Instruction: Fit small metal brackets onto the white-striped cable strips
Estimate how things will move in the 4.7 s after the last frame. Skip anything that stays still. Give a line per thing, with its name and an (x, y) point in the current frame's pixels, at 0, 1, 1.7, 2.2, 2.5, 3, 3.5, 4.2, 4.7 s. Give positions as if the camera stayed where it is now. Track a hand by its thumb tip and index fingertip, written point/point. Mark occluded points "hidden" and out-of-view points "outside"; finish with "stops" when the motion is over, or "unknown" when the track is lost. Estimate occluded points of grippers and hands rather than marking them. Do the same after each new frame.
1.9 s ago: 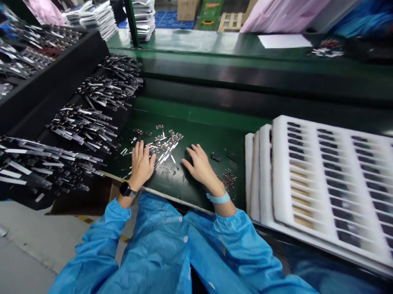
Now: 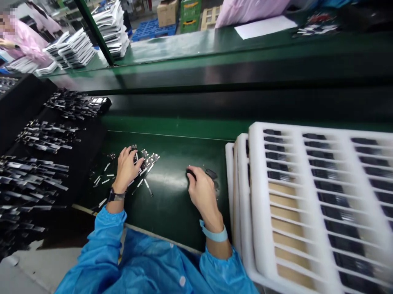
white-striped cable strip: hidden hidden (145, 158) (110, 171) (143, 162) (151, 143) (164, 146) (156, 187) (156, 192)
left hand: (141, 158)/(139, 151) (135, 156)/(136, 149) (145, 156)/(147, 152) (110, 156)/(106, 145) (120, 143)/(115, 140) (143, 145)/(141, 142) (157, 154)/(153, 151) (166, 173)/(166, 168) (170, 178)/(171, 175)
right hand: (191, 174)/(184, 169) (194, 171)/(190, 170) (191, 171)/(190, 171) (190, 167)/(195, 161) (183, 166)/(186, 159) (176, 161)/(180, 162) (172, 163)/(172, 166) (171, 177)/(172, 181) (167, 181)/(169, 184)

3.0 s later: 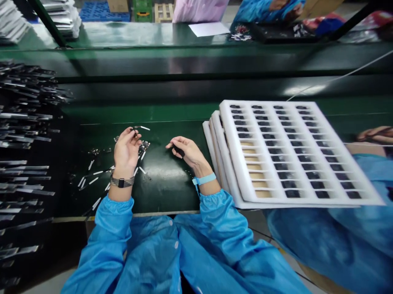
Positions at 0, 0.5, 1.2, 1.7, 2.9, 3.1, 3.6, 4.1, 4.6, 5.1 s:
white-striped cable strip: (142, 128) (157, 129) (158, 169) (159, 174) (165, 175) (161, 154) (166, 142) (171, 135) (153, 130) (171, 138)
left hand: (135, 132)/(131, 129) (152, 138)/(146, 137) (165, 154)/(163, 150) (169, 157)/(168, 155) (168, 155)/(165, 153) (145, 139)/(140, 139) (148, 139)/(143, 132) (158, 142)/(155, 139) (156, 139)/(151, 135) (170, 148)/(166, 144)
right hand: (172, 140)/(173, 143) (168, 144)/(166, 148) (170, 157)/(170, 161) (167, 161)/(168, 165) (174, 156)/(175, 154) (191, 166)/(189, 165) (183, 157)/(184, 159) (171, 156)/(173, 157) (169, 157)/(170, 159) (171, 153)/(173, 156)

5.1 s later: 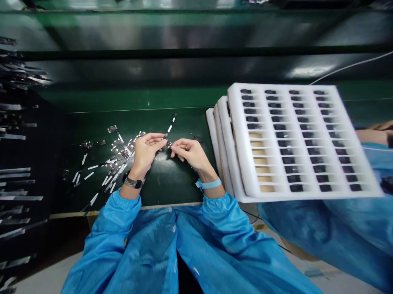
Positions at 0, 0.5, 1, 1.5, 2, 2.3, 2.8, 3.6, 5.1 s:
white-striped cable strip: (170, 129) (169, 127) (175, 128) (175, 129) (176, 130) (177, 130) (180, 133) (189, 141) (185, 137)
white-striped cable strip: hidden hidden hidden hidden hidden hidden hidden (136, 143) (163, 168)
left hand: (169, 141)/(165, 136) (167, 139)/(163, 134) (169, 142)/(166, 136) (169, 143)/(168, 138) (171, 143)/(166, 139) (171, 143)/(167, 140) (166, 143)/(168, 141) (142, 141)/(135, 139) (170, 146)/(165, 142)
right hand: (170, 147)/(172, 149) (170, 147)/(172, 149) (171, 147)/(172, 149) (169, 147)/(172, 150) (170, 147)/(172, 149) (170, 147)/(172, 149) (190, 139)/(190, 140) (178, 144)/(172, 145) (171, 148)/(171, 149)

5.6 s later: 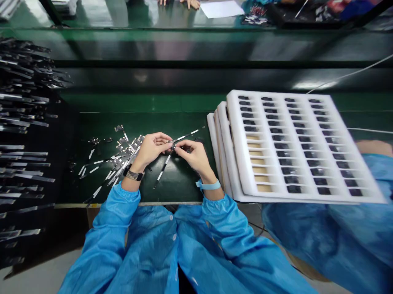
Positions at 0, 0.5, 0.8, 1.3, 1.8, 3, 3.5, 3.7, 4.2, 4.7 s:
white-striped cable strip: (164, 167) (162, 167) (161, 167) (162, 165) (162, 165) (159, 156) (172, 142) (167, 138) (169, 136) (169, 133)
left hand: (174, 145)/(171, 141) (174, 146)/(171, 143) (174, 147)/(171, 144) (175, 147)/(170, 143) (176, 148)/(170, 144) (162, 137)/(161, 134) (157, 133)/(156, 126) (158, 135)/(158, 126) (159, 135)/(156, 130) (160, 134)/(156, 129)
right hand: (174, 148)/(174, 149) (172, 150)/(174, 152) (172, 151)/(174, 153) (172, 151)/(174, 153) (171, 151)/(173, 153) (194, 158)/(195, 160) (193, 168)/(193, 170) (196, 160)/(195, 162) (196, 157)/(196, 158) (196, 156)/(194, 154)

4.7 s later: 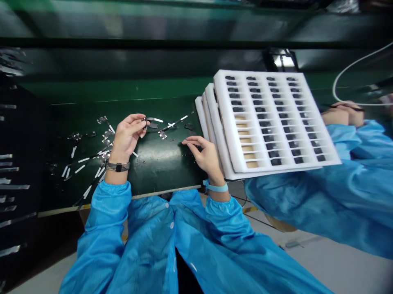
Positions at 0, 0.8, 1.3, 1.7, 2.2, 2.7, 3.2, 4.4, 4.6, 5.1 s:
white-striped cable strip: (158, 121) (147, 110) (153, 106) (156, 107) (157, 105) (160, 106) (161, 107) (162, 127) stops
left hand: (148, 122)/(144, 117) (144, 119)/(137, 116) (151, 121)/(145, 121) (154, 123)/(148, 122) (153, 123)/(149, 122) (154, 124)/(149, 123) (154, 123)/(148, 124) (132, 129)/(131, 124) (128, 133)/(123, 129) (131, 129)/(130, 122)
right hand: (187, 143)/(185, 141) (155, 130)/(154, 132) (150, 128)/(153, 131) (152, 129)/(155, 132) (152, 130)/(156, 133) (152, 131)/(156, 134) (152, 129)/(156, 131) (184, 127)/(184, 125) (184, 128)/(183, 129) (190, 126)/(187, 127)

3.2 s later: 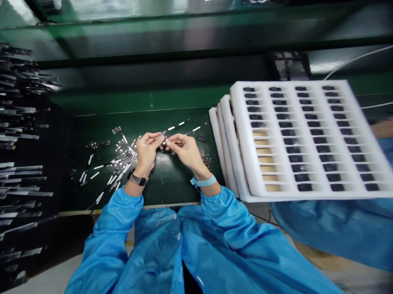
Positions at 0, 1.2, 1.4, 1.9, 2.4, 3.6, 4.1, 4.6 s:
white-striped cable strip: (171, 129) (171, 149) stops
white-striped cable strip: hidden hidden hidden (138, 139) (149, 140) (163, 174) stops
left hand: (166, 136)/(160, 136) (144, 139)/(144, 135) (140, 142)/(136, 138) (143, 139)/(143, 133) (127, 125)/(124, 124) (171, 154)/(170, 152) stops
right hand: (163, 142)/(167, 143) (196, 138)/(196, 136) (197, 139)/(196, 140) (203, 137)/(200, 138) (188, 137)/(188, 134) (169, 157)/(172, 158) (169, 158)/(172, 160) (170, 160)/(173, 160)

